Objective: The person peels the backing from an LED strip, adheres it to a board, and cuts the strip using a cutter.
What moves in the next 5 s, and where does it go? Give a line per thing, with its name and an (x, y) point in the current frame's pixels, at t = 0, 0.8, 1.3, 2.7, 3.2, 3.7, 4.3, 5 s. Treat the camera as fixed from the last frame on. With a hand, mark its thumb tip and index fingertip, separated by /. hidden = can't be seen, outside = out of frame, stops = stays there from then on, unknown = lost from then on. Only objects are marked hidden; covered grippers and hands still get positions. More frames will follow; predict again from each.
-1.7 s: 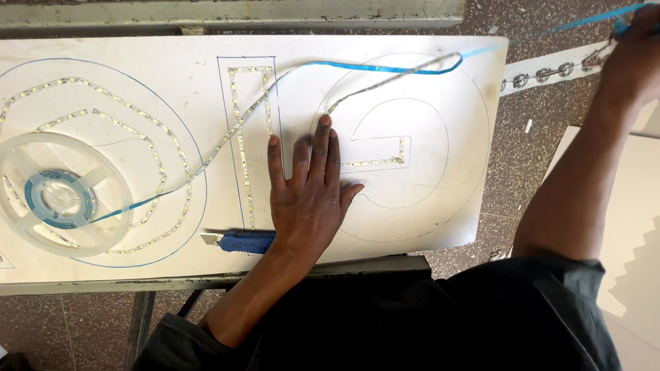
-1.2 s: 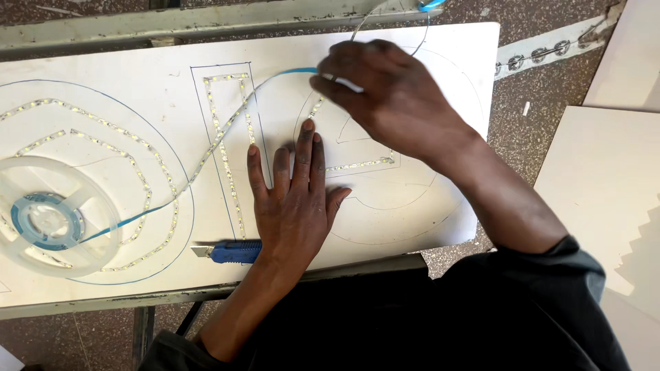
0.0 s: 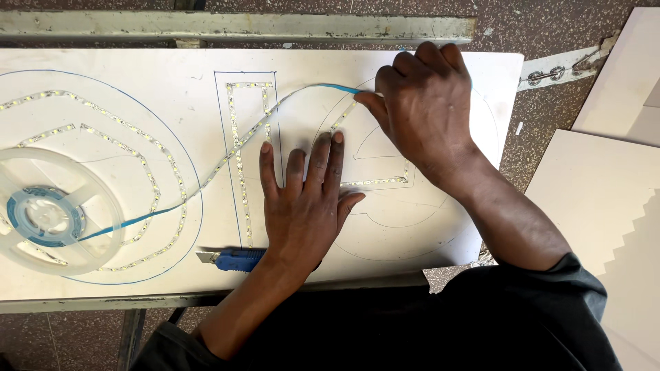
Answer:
LED strip: (344, 115) (344, 113) (353, 101) (353, 95) (353, 95) (353, 95) (364, 78) (394, 43)
white board with letter outlines: (235, 175) (235, 175) (235, 175) (228, 157) (235, 153) (229, 165) stops
left hand: (368, 186)/(337, 131) (368, 183)/(333, 128) (365, 179)/(328, 117) (41, 228)/outside unknown
right hand: (355, 95)/(393, 95) (351, 93)/(377, 89) (371, 76)/(406, 68) (501, 124)/(499, 124) (483, 124)/(472, 132) (479, 107)/(498, 88) (448, 70)/(463, 62) (426, 65)/(434, 37)

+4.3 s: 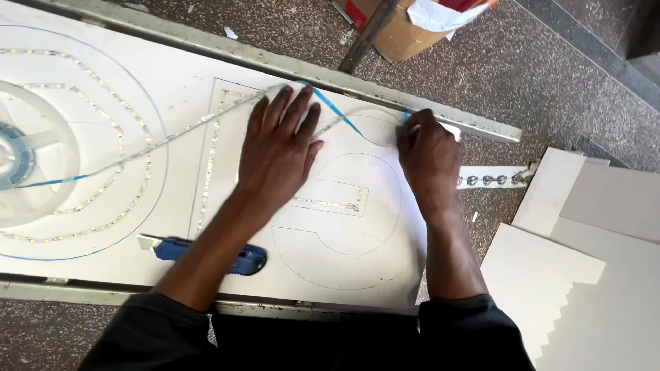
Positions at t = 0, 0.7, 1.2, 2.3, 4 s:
clear plastic LED reel: (12, 155) (12, 155) (1, 153) outside hidden
LED strip: (335, 124) (361, 98) (327, 124) (319, 139) (353, 139)
blue backing tape: (406, 117) (400, 116) (393, 126) (334, 162) (387, 150)
left hand: (319, 139)/(317, 106) (341, 124)/(343, 97) outside outside (334, 138)/(334, 133)
right hand: (400, 131)/(411, 127) (381, 114)/(389, 97) (381, 127)/(376, 123) (346, 188)/(344, 115) unknown

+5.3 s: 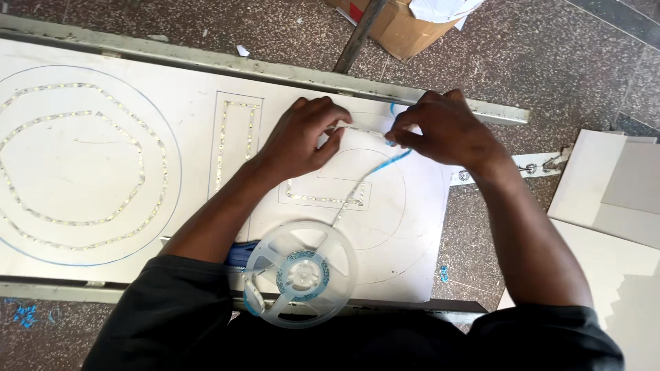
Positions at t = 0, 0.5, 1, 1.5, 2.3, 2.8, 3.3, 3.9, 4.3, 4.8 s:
LED strip: (361, 130) (367, 133) (370, 134) (334, 131) (342, 124) (345, 123) (359, 120) (375, 120) (377, 121) (398, 126)
blue backing tape: (392, 140) (470, 160) (458, 164) (442, 170) hidden hidden hidden hidden hidden hidden
left hand: (339, 131)/(351, 118) (325, 130)/(338, 126) (336, 133)/(344, 125) (302, 149)/(307, 139) (315, 177)/(320, 141) (333, 164)/(334, 129) (345, 160)/(334, 133) (356, 149)/(361, 117) (357, 151)/(363, 117) (353, 132)/(374, 118)
right hand: (393, 136)/(396, 143) (505, 170)/(524, 180) (409, 125)/(402, 109) (366, 122)/(365, 125) (365, 117)/(366, 121) (363, 119)/(366, 120) (373, 115)/(390, 121) (388, 119)/(402, 140) (391, 121)/(406, 144) (417, 136)/(430, 157)

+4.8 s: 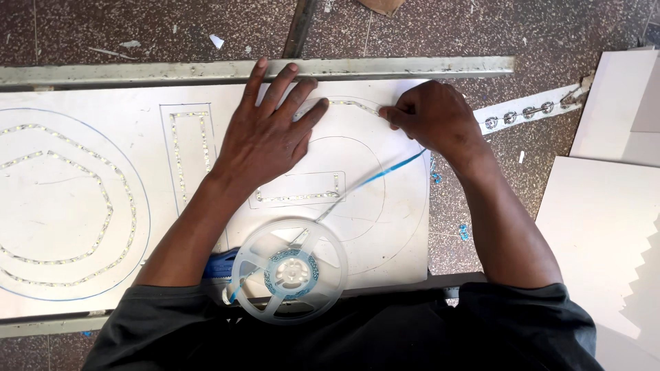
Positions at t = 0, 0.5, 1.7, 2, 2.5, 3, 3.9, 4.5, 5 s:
LED strip: (356, 104) (380, 113) (417, 153) (419, 154) (420, 171) (422, 189) (422, 208) (413, 236) (407, 270)
blue backing tape: hidden hidden hidden hidden (437, 198) (440, 219) (448, 246) (448, 278) (454, 310)
left hand: (305, 121)/(323, 103) (334, 131)/(361, 103) (380, 163)/(404, 127) (386, 166)/(403, 130) (391, 176)/(408, 142) (397, 195)/(415, 165) (407, 202)/(414, 164) (411, 203)/(411, 159) (416, 204)/(408, 158)
right hand: (382, 110)/(400, 130) (399, 116)/(434, 137) (422, 171)/(431, 199) (426, 173)/(428, 201) (424, 198)/(420, 225) (419, 222)/(413, 245) (410, 246)/(403, 261) (403, 269)/(392, 275) (410, 299)/(403, 304)

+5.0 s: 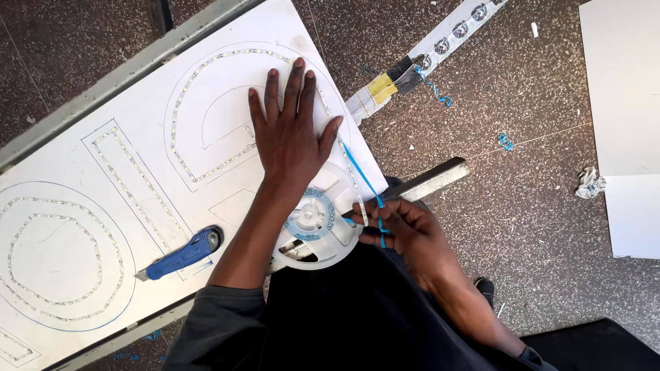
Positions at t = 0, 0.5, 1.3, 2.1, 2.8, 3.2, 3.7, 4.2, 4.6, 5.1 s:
clear plastic LED reel: (311, 216) (311, 216) (227, 258) (284, 289) (141, 266) (112, 231) (123, 234) stops
LED strip: (353, 180) (335, 143) (324, 154) (323, 147) (329, 156) (339, 158) (351, 136) (355, 128) (356, 136) (358, 146)
blue backing tape: (367, 185) (365, 199) (337, 215) (225, 169) (242, 269) stops
left hand: (341, 114)/(309, 73) (298, 149)/(260, 128) (164, 302)/(153, 315) (199, 333)/(204, 281) (117, 336)/(118, 315) (126, 307)/(128, 300) (358, 158)/(341, 163) (370, 156)/(373, 167) (359, 163)/(365, 172) (363, 172)/(363, 171)
right hand: (384, 211)/(378, 219) (399, 244)/(401, 242) (370, 264)/(379, 263) (226, 287)/(244, 291) (319, 340)/(298, 320) (345, 141)/(331, 127) (350, 74)/(346, 61) (317, 85)/(317, 96) (339, 93)/(344, 104) (335, 103)/(339, 112)

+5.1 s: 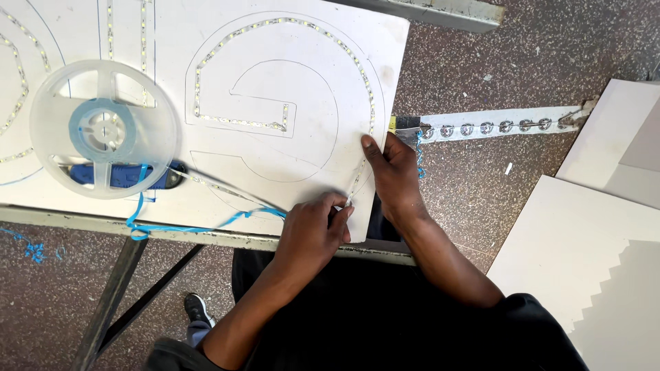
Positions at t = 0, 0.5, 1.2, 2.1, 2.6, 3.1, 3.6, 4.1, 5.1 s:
LED strip: (357, 180) (344, 189) (335, 207) (310, 207) (302, 202) (289, 199) (293, 218) (305, 220) (302, 218)
left hand: (349, 207)/(347, 205) (322, 223)/(314, 238) (310, 246)/(302, 253) (276, 234)/(256, 242) (259, 215)/(227, 223) (238, 204)/(211, 215) (245, 246)/(214, 255) (258, 276)/(227, 281) (249, 259)/(213, 266)
right hand: (366, 133)/(362, 141) (368, 132)/(364, 140) (363, 152)/(363, 157) (350, 174)/(382, 160) (341, 190)/(342, 187) (344, 205)/(330, 189) (341, 200)/(332, 191) (358, 197)/(346, 176) (336, 232)/(341, 185)

